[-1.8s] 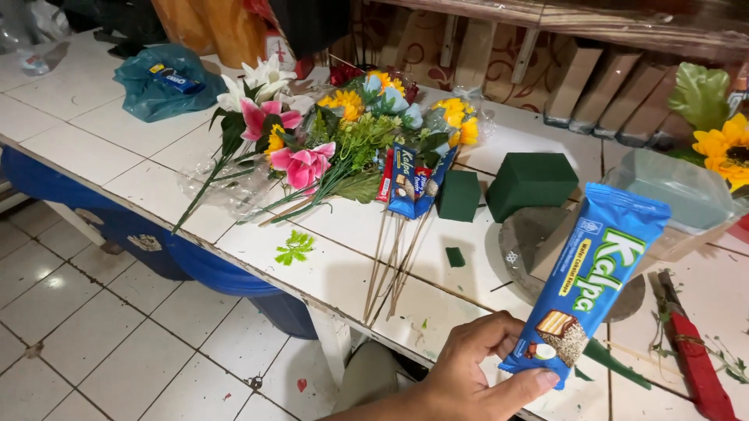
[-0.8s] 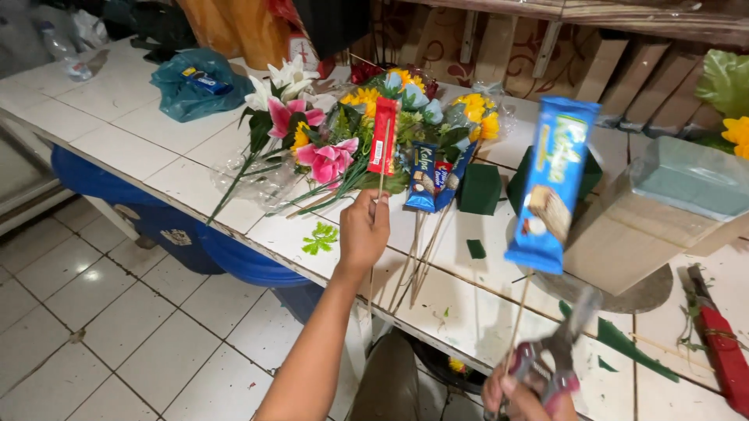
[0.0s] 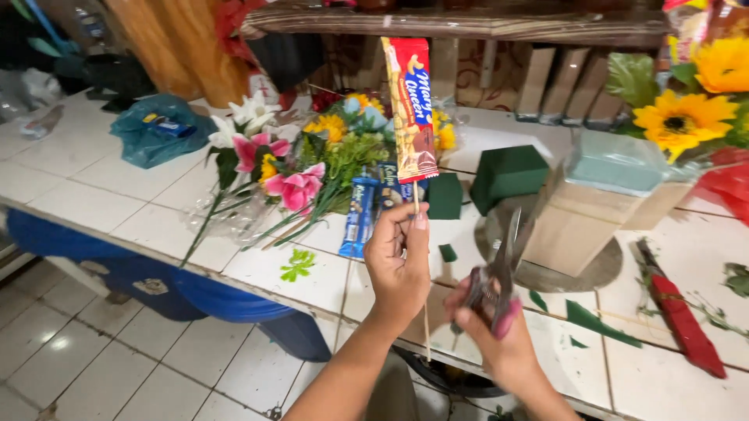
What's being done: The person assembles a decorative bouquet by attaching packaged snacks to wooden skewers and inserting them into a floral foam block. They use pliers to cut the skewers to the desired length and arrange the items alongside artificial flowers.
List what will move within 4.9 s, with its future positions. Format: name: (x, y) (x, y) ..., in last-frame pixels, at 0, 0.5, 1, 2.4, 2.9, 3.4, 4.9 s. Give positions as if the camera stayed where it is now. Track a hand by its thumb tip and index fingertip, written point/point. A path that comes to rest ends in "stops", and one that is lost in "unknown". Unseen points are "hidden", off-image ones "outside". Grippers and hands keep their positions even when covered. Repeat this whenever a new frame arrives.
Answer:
red Mary Queen chocolate on skewer: (411, 115) (625, 98) (714, 35) (439, 70) (472, 80) (499, 80) outside
pruning shears with maroon handles: (496, 287) (562, 344) (613, 302) (558, 351) (568, 352) (596, 369) (646, 308)
left hand: (421, 219)/(428, 207) (578, 232)/(584, 217) (633, 257)/(631, 253) (568, 256)/(562, 263) (597, 270)/(594, 276) (606, 267)/(594, 284) (629, 72)/(611, 88)
right hand: (456, 312)/(461, 291) (521, 346)/(522, 340) (585, 300)/(593, 281) (550, 369)/(526, 354) (564, 371)/(532, 352) (581, 376)/(550, 376) (635, 318)/(601, 315)

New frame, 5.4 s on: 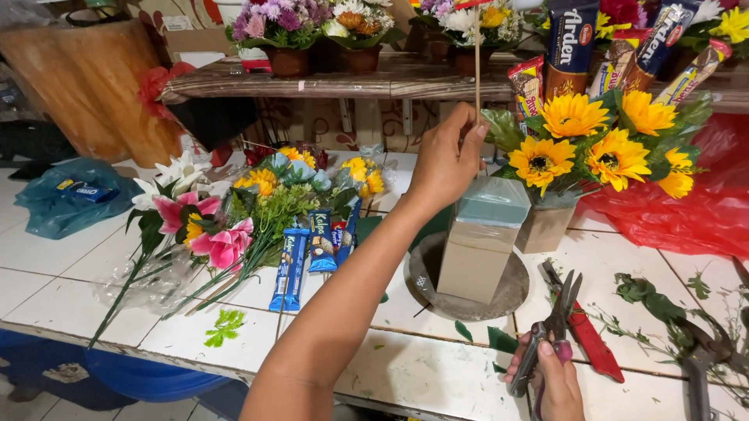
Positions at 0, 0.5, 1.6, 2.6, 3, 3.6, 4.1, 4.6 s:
red Mary Queen chocolate on skewer: (476, 7) (476, 54) (478, 10) (475, 25) (478, 23) (477, 29) (476, 141) (476, 141)
pruning shears with maroon handles: (551, 329) (551, 330) (554, 329) (554, 330) (556, 328) (556, 329) (571, 333) (559, 341)
left hand: (482, 128)/(473, 139) (480, 126)/(472, 138) (479, 135)/(470, 147) (480, 150)/(469, 163) (479, 152)/(466, 164) (478, 157)/(465, 169) (360, 181)/(370, 171) (329, 289)/(318, 304)
right hand: (544, 339)/(519, 340) (544, 341)/(519, 343) (546, 341)/(518, 341) (548, 341)/(521, 344) (548, 337)/(521, 342) (549, 339)/(523, 341) (564, 348)/(536, 344) (556, 345)/(534, 346)

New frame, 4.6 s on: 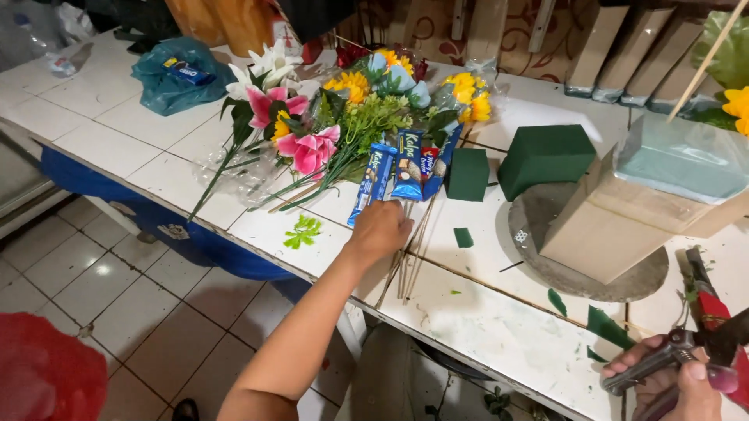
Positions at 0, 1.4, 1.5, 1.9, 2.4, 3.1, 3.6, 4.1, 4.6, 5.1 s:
red Mary Queen chocolate on skewer: (428, 163) (456, 99) (489, 102) (522, 82) (313, 115) (335, 101) (381, 136) outside outside outside
pruning shears with maroon handles: (693, 353) (662, 382) (629, 388) (668, 413) (609, 377) (608, 378) outside outside hidden hidden
left hand: (410, 220)/(395, 233) (521, 275)/(514, 276) (544, 284)/(537, 287) (583, 319)/(577, 312) (510, 257)/(497, 260) (530, 277)/(523, 278) (532, 285)/(528, 279) (628, 332)/(630, 333) (713, 343)/(701, 313) (657, 204)/(622, 118)
right hand: (690, 358)/(648, 346) (566, 371)/(578, 348) (541, 377)/(544, 355) (552, 371)/(555, 368) (540, 393)/(515, 379) (532, 390)/(519, 364) (684, 400)/(718, 384) outside (742, 314)/(735, 304) outside

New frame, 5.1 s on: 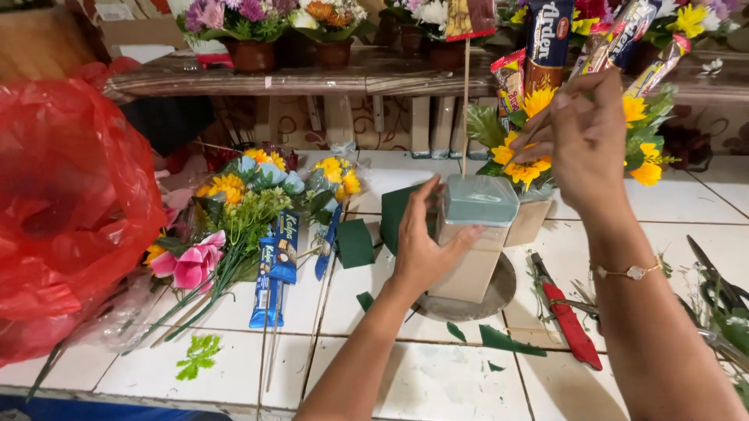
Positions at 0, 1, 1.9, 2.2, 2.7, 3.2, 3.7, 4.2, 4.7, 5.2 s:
red Mary Queen chocolate on skewer: (620, 35) outside outside outside outside outside (587, 7) (591, 4) stops
left hand: (477, 229)/(436, 175) (473, 242)/(437, 196) stops
right hand: (560, 96)/(566, 92) (518, 123)/(505, 125) (519, 126)/(507, 130) (517, 129)/(506, 134) (506, 140)/(498, 145) (516, 141)/(509, 141) (509, 150)/(504, 151) (508, 153)/(507, 148) (508, 154)/(503, 153) (505, 156)/(500, 157)

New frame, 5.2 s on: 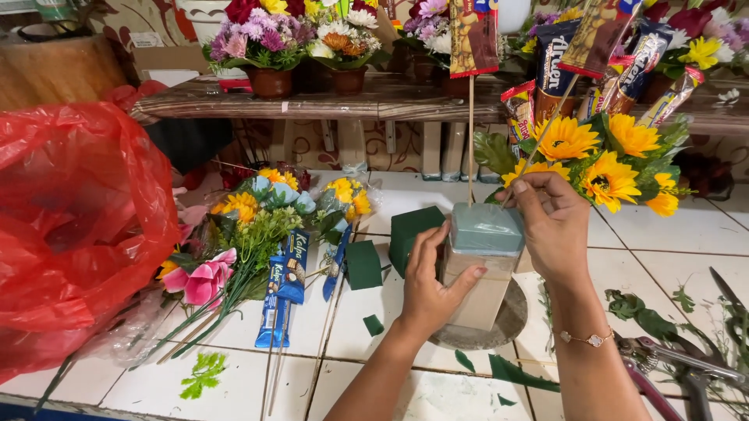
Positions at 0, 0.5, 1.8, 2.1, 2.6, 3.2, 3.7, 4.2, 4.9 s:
red Mary Queen chocolate on skewer: (599, 39) (598, 36) (525, 164) stops
blue Kalpa wafer on skewer: (336, 262) (336, 262) (336, 262) (323, 260) (284, 264) (497, 224) (545, 103) (534, 108) (485, 324)
left hand: (481, 269)/(446, 224) (480, 268)/(447, 226) (352, 281)/(334, 278) (326, 281)/(317, 281) (345, 282)/(335, 267) (497, 333)/(495, 312) (521, 180)/(523, 186) (508, 181)/(506, 177) (438, 360)/(433, 351)
right hand: (517, 183)/(512, 183) (515, 185)/(510, 185) (565, 373)/(562, 366) (567, 377)/(563, 367) (533, 403)/(522, 385) (488, 355)/(483, 344) (496, 299)/(488, 290) (487, 274)/(480, 273) (545, 377)/(548, 336)

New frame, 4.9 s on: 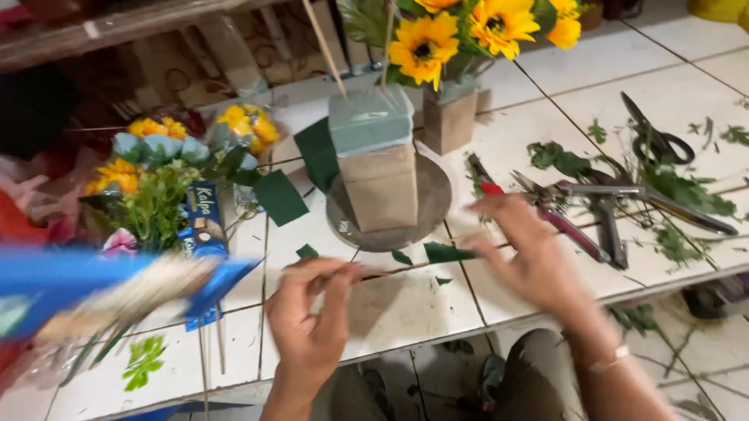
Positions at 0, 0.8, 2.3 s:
blue Kalpa wafer on skewer: (117, 292) (51, 320) (47, 172)
pruning shears with maroon handles: (559, 206) (624, 217) (528, 341)
left hand: (348, 272)/(342, 265) (319, 288)/(310, 286) (339, 283)/(344, 269)
right hand: (466, 248)/(465, 208) (643, 255)/(617, 252) (524, 342)/(508, 328)

